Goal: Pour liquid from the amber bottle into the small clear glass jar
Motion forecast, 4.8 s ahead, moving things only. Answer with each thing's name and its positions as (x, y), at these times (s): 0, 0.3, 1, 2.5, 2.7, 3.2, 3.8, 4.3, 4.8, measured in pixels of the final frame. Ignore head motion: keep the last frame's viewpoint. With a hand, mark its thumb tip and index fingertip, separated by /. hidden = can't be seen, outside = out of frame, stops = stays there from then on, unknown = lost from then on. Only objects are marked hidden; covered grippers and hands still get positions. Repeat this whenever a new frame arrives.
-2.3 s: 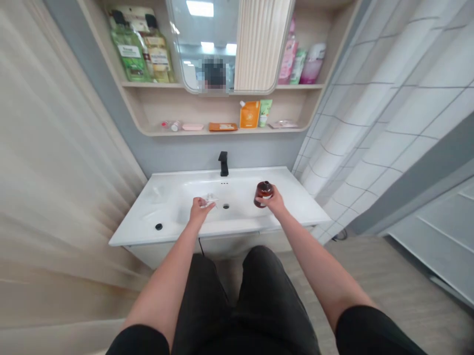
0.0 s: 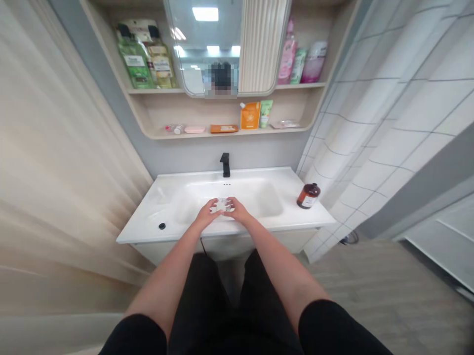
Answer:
left hand: (223, 211)/(219, 201) (190, 198)/(189, 196) (163, 208)/(157, 210) (222, 205)/(222, 200) stops

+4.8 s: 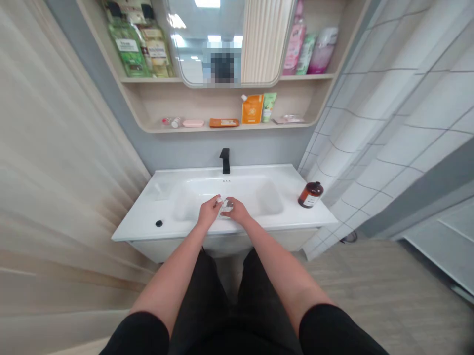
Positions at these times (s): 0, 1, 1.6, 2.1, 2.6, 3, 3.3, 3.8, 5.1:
small clear glass jar: (225, 208) (225, 207) (225, 208) (224, 206) (226, 207) (225, 207) (224, 204) (225, 207) (149, 206)
white pump top: (221, 202) (222, 202) (222, 202) (221, 200) (221, 201) (221, 201) (220, 198) (219, 201) (138, 201)
left hand: (220, 203)/(221, 196) (220, 203)/(222, 197) (220, 203)/(222, 197) (220, 204)/(221, 197) (222, 204)/(220, 197) (221, 203)/(220, 199) (221, 201)/(215, 198) (221, 202)/(220, 202) (143, 204)/(137, 207)
right hand: (222, 214)/(225, 200) (222, 215)/(225, 200) (222, 215)/(225, 200) (222, 214)/(226, 199) (222, 213)/(225, 199) (221, 214)/(224, 199) (222, 211)/(227, 195) (220, 215)/(224, 199) (286, 211)/(287, 212)

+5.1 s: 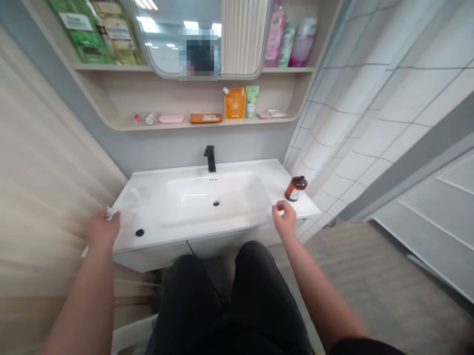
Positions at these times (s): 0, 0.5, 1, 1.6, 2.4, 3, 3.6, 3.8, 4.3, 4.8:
amber bottle with white label: (295, 189) (297, 190) (295, 189) (290, 192) (230, 243) (234, 241) (231, 238) stops
black screw cap: (139, 233) (139, 233) (139, 233) (142, 227) (227, 229) (232, 229) (228, 227) stops
left hand: (119, 213)/(112, 216) (129, 214)/(108, 211) (120, 215)/(100, 215) (154, 226)/(150, 226) (231, 228)/(228, 222) (232, 230)/(230, 230) (230, 223)/(227, 225) (229, 222)/(228, 223) (219, 221)/(221, 211) (224, 226)/(223, 209)
right hand: (273, 206)/(275, 208) (286, 194)/(308, 184) (286, 193)/(299, 187) (281, 196)/(293, 189) (221, 258)/(224, 227) (223, 255)/(228, 225) (220, 248)/(226, 222) (221, 246)/(227, 221) (221, 253)/(225, 223) (221, 253)/(225, 223)

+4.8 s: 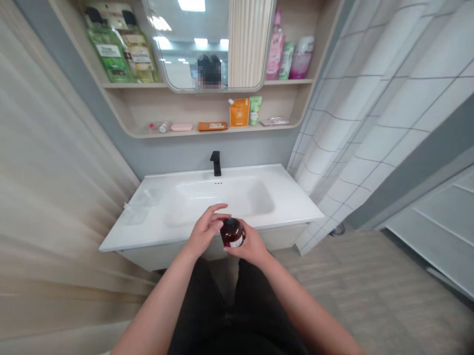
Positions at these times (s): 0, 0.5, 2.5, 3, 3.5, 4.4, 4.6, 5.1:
amber bottle with white label: (233, 234) (231, 237) (131, 221) stops
black screw cap: (230, 224) (227, 227) (119, 215) stops
small clear glass jar: (150, 197) (150, 197) (150, 197) hidden hidden (220, 209) stops
white pump top: (147, 191) (147, 191) (147, 191) hidden hidden (219, 201) stops
left hand: (228, 224)/(227, 209) (231, 230)/(226, 216) (137, 218)/(113, 211) unknown
right hand: (225, 250)/(229, 222) (223, 254)/(228, 224) (248, 211)/(247, 208) (245, 209)/(247, 210) (245, 209)/(248, 211) (222, 218)/(221, 201) stops

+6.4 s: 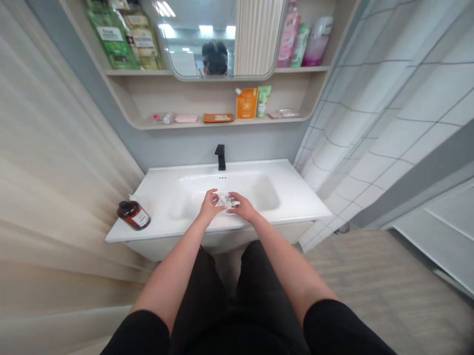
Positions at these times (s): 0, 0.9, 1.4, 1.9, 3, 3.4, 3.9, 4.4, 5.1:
amber bottle with white label: (134, 215) (134, 215) (134, 215) (134, 215) (134, 215) (134, 215) (134, 215) (130, 215) (224, 202)
black screw cap: (123, 205) (123, 205) (123, 205) (123, 205) (123, 205) (123, 205) (123, 205) (124, 206) (224, 195)
small clear glass jar: (226, 202) (228, 203) (229, 200) (229, 200) (278, 190) (298, 194) (295, 197) stops
white pump top: (220, 197) (216, 194) (168, 176) hidden hidden hidden hidden hidden hidden
left hand: (227, 207)/(218, 189) (220, 198)/(218, 193) (170, 182)/(168, 178) (163, 187)/(161, 189) (203, 205)/(201, 203) (203, 205)/(202, 207) (187, 203)/(186, 198) (143, 209)/(119, 208) (227, 207)/(220, 192)
right hand: (227, 212)/(227, 194) (228, 213)/(227, 194) (229, 209)/(231, 191) (228, 209)/(232, 194) (272, 194)/(284, 185) (289, 197)/(304, 192) (268, 202)/(267, 197) (241, 208)/(239, 205) (216, 216)/(219, 196)

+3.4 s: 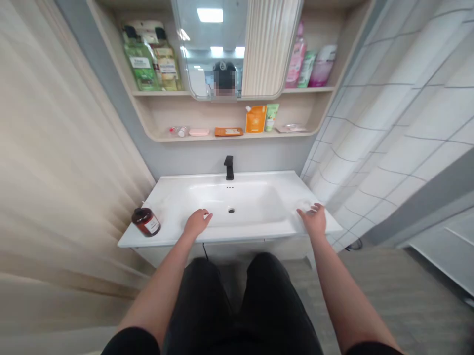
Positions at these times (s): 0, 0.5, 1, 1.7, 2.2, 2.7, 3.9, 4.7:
amber bottle with white label: (147, 222) (147, 222) (145, 222) (233, 212) (235, 219) stops
black screw cap: (138, 212) (138, 212) (138, 213) (233, 205) (234, 208) (232, 206) (224, 199) (158, 228)
left hand: (211, 214)/(210, 216) (196, 212)/(195, 207) (154, 217)/(132, 215) (235, 218)/(228, 202) (233, 208)/(236, 204) (240, 208)/(234, 201) (230, 198)/(229, 197) (162, 228)/(158, 226)
right hand: (297, 209)/(312, 205) (276, 214)/(275, 208) (248, 219)/(246, 216) (225, 226)/(227, 207) (226, 227)/(228, 210) stops

